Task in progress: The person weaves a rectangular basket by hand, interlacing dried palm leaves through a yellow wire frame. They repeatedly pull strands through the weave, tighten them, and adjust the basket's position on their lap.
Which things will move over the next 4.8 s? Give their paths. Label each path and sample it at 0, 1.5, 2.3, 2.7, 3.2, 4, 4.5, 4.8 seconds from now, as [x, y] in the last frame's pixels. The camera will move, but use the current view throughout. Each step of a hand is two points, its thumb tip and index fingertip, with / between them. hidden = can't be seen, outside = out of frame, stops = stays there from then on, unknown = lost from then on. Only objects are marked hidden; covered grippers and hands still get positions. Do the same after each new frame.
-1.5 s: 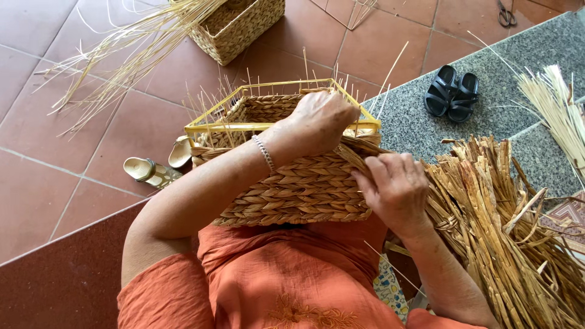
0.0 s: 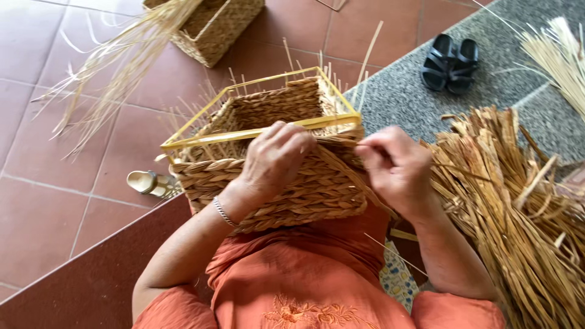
woven basket with yellow wire frame: [272, 155] [260, 158] [263, 156] [255, 161] [258, 161] [256, 163] [258, 169] [257, 169]
dried palm leaf weaving strands: [340, 157] [347, 140] [345, 140] [356, 141] [372, 162] [402, 188] [342, 170] [341, 161]
left hand: [308, 145]/[310, 140] [321, 146]/[336, 119] [328, 131]/[325, 129] [328, 118]/[328, 108] [331, 122]/[334, 120] [332, 130]/[333, 128] [315, 139]/[326, 133] [275, 69]/[285, 70]
right hand: [360, 147]/[367, 147] [364, 147]/[369, 138] [350, 136]/[364, 138] [361, 170]/[379, 142] [421, 203]/[425, 196] [467, 183]/[466, 178] [338, 156]/[338, 151] [337, 156]/[338, 151]

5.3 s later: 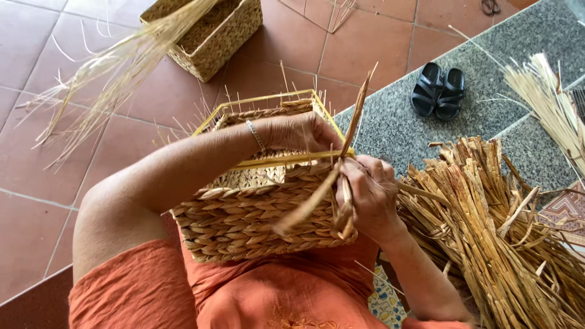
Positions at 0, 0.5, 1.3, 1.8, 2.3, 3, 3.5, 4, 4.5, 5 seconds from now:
woven basket with yellow wire frame: [263, 178] [263, 182] [266, 171] [269, 171] [265, 174] [262, 168] [254, 165] [255, 167] [252, 168] [301, 127]
dried palm leaf weaving strands: [340, 178] [343, 170] [360, 142] [386, 139] [370, 142] [357, 153] [357, 145] [356, 142] [348, 143] [308, 105]
left hand: [330, 162]/[346, 157] [335, 151]/[338, 149] [319, 98]/[341, 121] [329, 156]/[335, 126] [331, 150]/[332, 144] [329, 138]/[329, 140] [332, 133]/[321, 124] [332, 125]/[322, 135] [332, 126]/[309, 137] [224, 74]/[224, 88]
right hand: [337, 178]/[343, 164] [357, 154]/[351, 146] [380, 126]/[378, 134] [463, 118]/[464, 116] [468, 120]/[486, 105] [362, 147]/[365, 147] [368, 148]/[373, 137] [364, 154]/[360, 143] [346, 130]/[344, 138] [408, 106]/[399, 105]

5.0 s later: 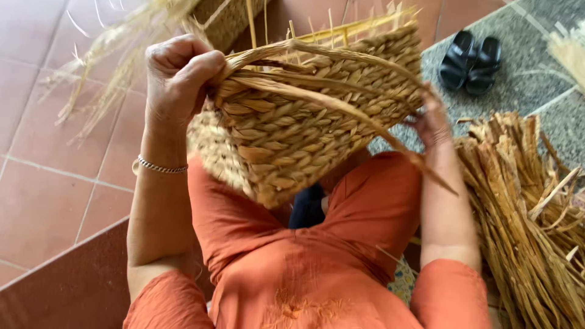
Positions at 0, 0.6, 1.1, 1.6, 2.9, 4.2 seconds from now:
woven basket with yellow wire frame: [306, 110] [332, 126] [318, 131] [316, 127] [310, 124] [314, 128]
dried palm leaf weaving strands: [311, 87] [281, 144] [260, 150] [260, 147] [264, 143] [273, 133]
left hand: [217, 52]/[218, 67] [229, 122]/[228, 119] [231, 127]/[239, 121] [240, 136]/[241, 118] [245, 123]/[245, 109] [256, 138]/[237, 103]
right hand: [425, 85]/[416, 84] [425, 111]/[437, 110] [257, 137]/[259, 131] [250, 128]/[251, 123] [252, 139]/[261, 125] [257, 125]/[261, 127]

